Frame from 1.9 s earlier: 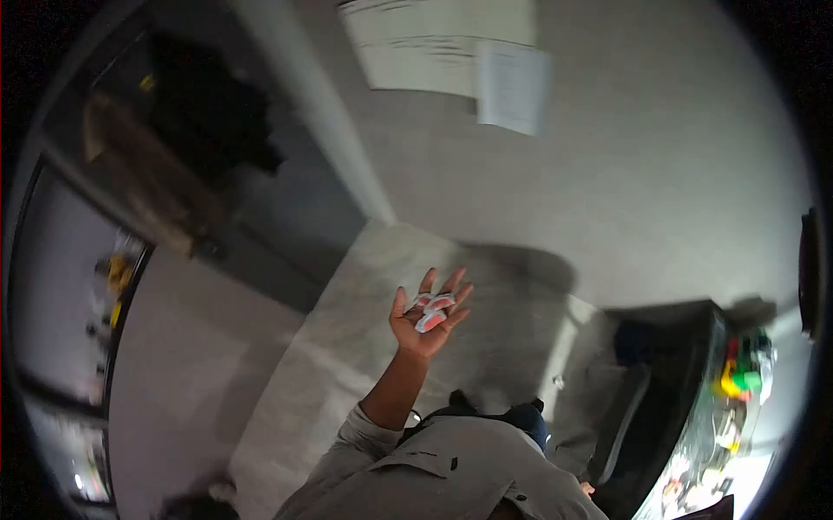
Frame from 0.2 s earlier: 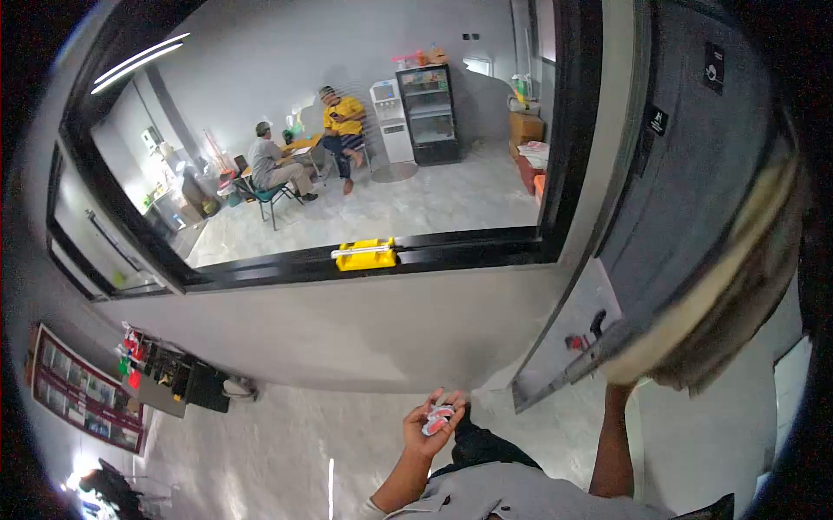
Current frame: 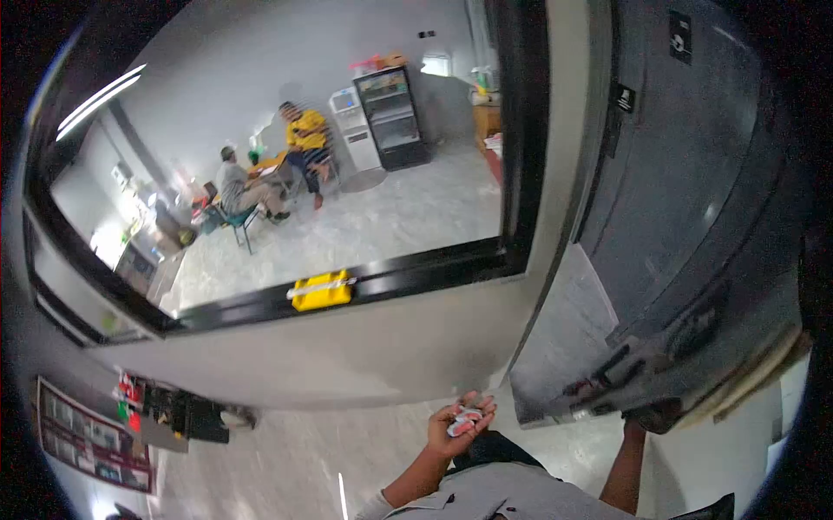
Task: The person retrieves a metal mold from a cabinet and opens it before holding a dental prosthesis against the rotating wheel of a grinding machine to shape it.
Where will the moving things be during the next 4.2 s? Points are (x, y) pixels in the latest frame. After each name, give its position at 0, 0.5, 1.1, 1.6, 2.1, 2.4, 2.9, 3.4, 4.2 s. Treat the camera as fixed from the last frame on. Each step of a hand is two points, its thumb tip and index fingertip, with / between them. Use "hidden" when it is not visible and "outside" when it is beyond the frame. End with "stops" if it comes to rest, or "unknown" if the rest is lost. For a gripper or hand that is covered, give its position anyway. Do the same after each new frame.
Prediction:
dental cast with pink prosthesis: (462, 426) (598, 341) (626, 246) (544, 170) (423, 174) (380, 211) (284, 235) (209, 251) (148, 272)
pair of small pink and white dental casts: (470, 415) (605, 337) (634, 242) (548, 164) (419, 170) (373, 210) (280, 235) (207, 251) (148, 271)
dark gray door: (709, 286) (745, 301) (745, 271) (634, 136) hidden hidden hidden hidden hidden
left hand: (455, 404)/(471, 392) (605, 318)/(616, 323) (630, 231)/(638, 233) (536, 156)/(545, 155) (408, 170)/(410, 166) (362, 213)/(360, 211) (271, 239)/(275, 234) (200, 256)/(203, 250) (144, 271)/(148, 267)
right hand: (649, 385)/(657, 383) (658, 439)/(661, 445) (647, 336)/(648, 340) (600, 242)/(601, 245) (519, 189)/(520, 190) (398, 183)/(397, 185) (390, 213)/(395, 212) (254, 251)/(256, 251) (234, 265)/(238, 265)

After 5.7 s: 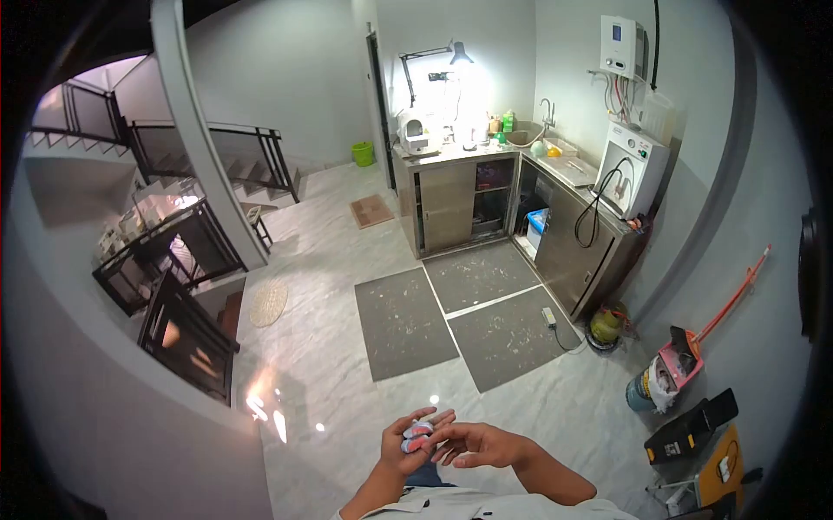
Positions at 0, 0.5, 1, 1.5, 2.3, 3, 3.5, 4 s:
dental cast with pink prosthesis: (415, 442) (480, 287) (493, 201) (488, 212) (471, 229) (465, 237) (459, 254) (456, 267)
pair of small pink and white dental casts: (419, 429) (487, 282) (495, 198) (488, 211) (469, 227) (462, 236) (456, 254) (451, 266)
left hand: (410, 412)/(433, 406) (490, 269)/(503, 277) (493, 192)/(503, 193) (488, 209)/(492, 210) (468, 227)/(469, 225) (459, 235)/(458, 233) (453, 253)/(450, 251) (448, 265)/(444, 265)
right hand: (454, 462)/(429, 438) (504, 287)/(497, 275) (538, 188)/(531, 188) (510, 203)/(507, 205) (466, 230)/(469, 223) (465, 226)/(469, 219) (468, 214)/(470, 207) (459, 205)/(462, 200)

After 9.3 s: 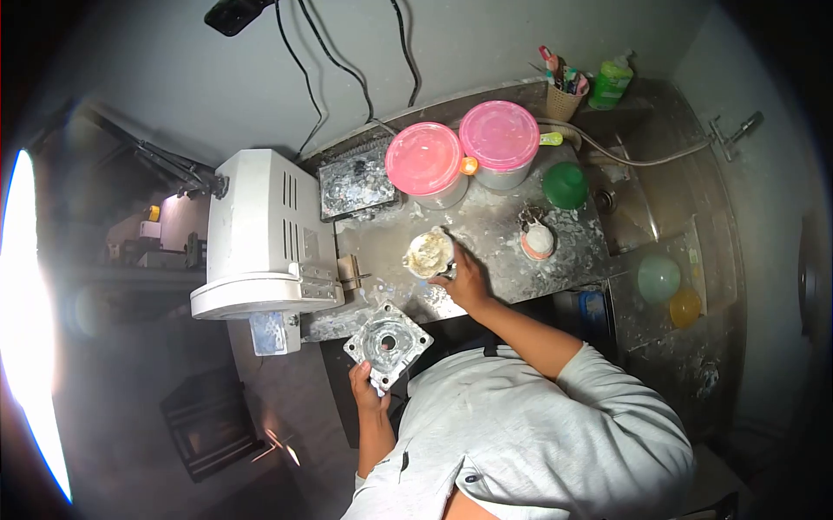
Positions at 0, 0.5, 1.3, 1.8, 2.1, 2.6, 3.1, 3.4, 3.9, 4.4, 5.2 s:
dental cast with pink prosthesis: hidden hidden (426, 290) (450, 270) (454, 264) (461, 265) (447, 215) (439, 222) (418, 247) (433, 289) (332, 409)
square metal mold half: (388, 344) (419, 303) (466, 263) stops
round metal flask with plaster: (429, 253) (371, 256) stops
left hand: (363, 360)/(372, 345) (392, 311)/(403, 312) (396, 251)/(425, 244) (409, 241)/(427, 232) (425, 266)/(413, 254) (451, 272)/(455, 251) (446, 221)/(438, 213) (443, 227)/(432, 222) (423, 260)/(408, 253) (433, 316)/(429, 300) (225, 283)/(240, 268)
right hand: (431, 278)/(453, 234) (430, 276)/(437, 281) (482, 273)/(493, 256) (451, 277)/(452, 264) (463, 266)/(462, 258) (476, 272)/(476, 268) (653, 184)/(667, 168) (695, 127)/(717, 110) (703, 124)/(715, 112) (435, 302)/(428, 285) (333, 423)/(327, 396)

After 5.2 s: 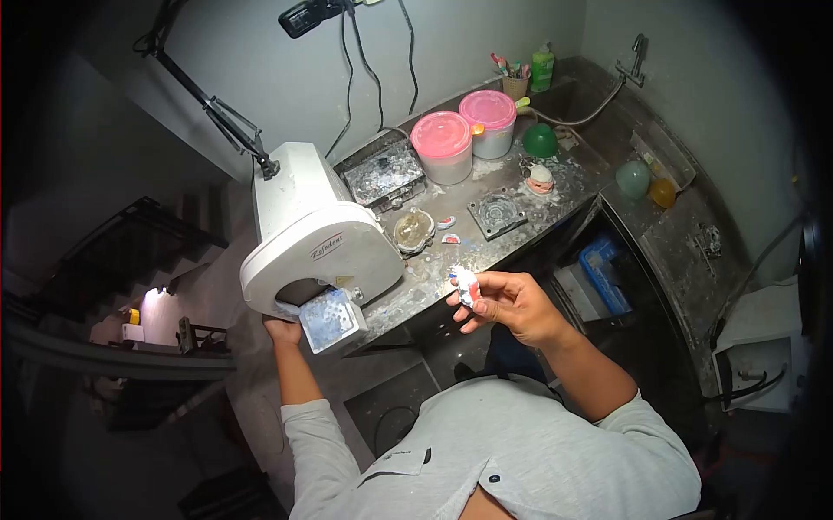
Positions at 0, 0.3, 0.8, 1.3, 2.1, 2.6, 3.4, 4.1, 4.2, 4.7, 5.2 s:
dental cast with pink prosthesis: (467, 287) (452, 294) (443, 313) (421, 331) (329, 318) (314, 305) (313, 301) (314, 300) (313, 300) (313, 300) (314, 310)
left hand: (260, 293)/(274, 278) (257, 279)/(272, 265) (264, 275)/(275, 264) (262, 279)/(267, 272) (324, 326)/(316, 320) (323, 319)/(313, 309) (337, 333)/(311, 305) (339, 330)/(310, 304) (339, 330)/(309, 303) (333, 330)/(308, 303) (314, 323)/(303, 313)
right hand: (474, 299)/(454, 282) (460, 305)/(443, 292) (455, 322)/(435, 317) (430, 338)/(416, 330) (340, 325)/(332, 317) (331, 307)/(321, 301) (332, 309)/(315, 297) (334, 309)/(319, 295) (332, 308)/(318, 295) (325, 309)/(316, 298) (333, 308)/(315, 303)

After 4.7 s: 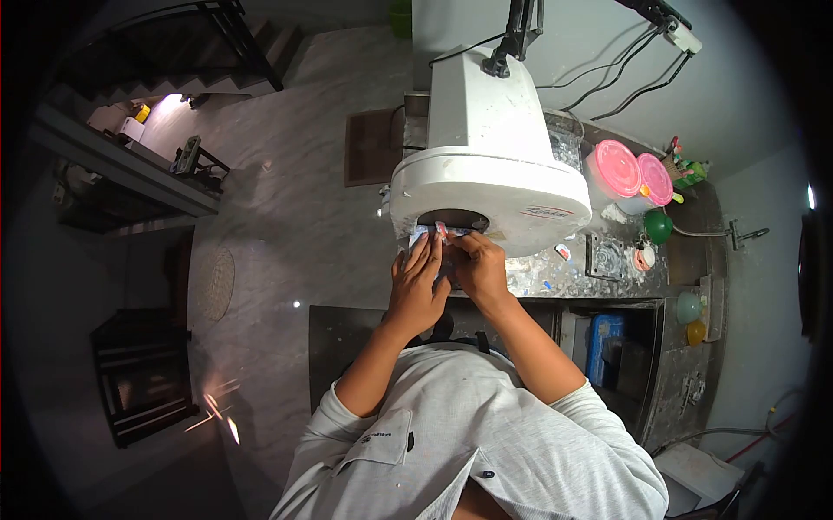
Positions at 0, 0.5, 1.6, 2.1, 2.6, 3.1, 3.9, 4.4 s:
left hand: (444, 277)/(437, 232) (429, 257)/(423, 238) (432, 230)/(414, 245) (436, 228)/(405, 246) (433, 229)/(405, 246) (433, 225)/(405, 248) (429, 227)/(405, 246) (436, 249)/(426, 234)

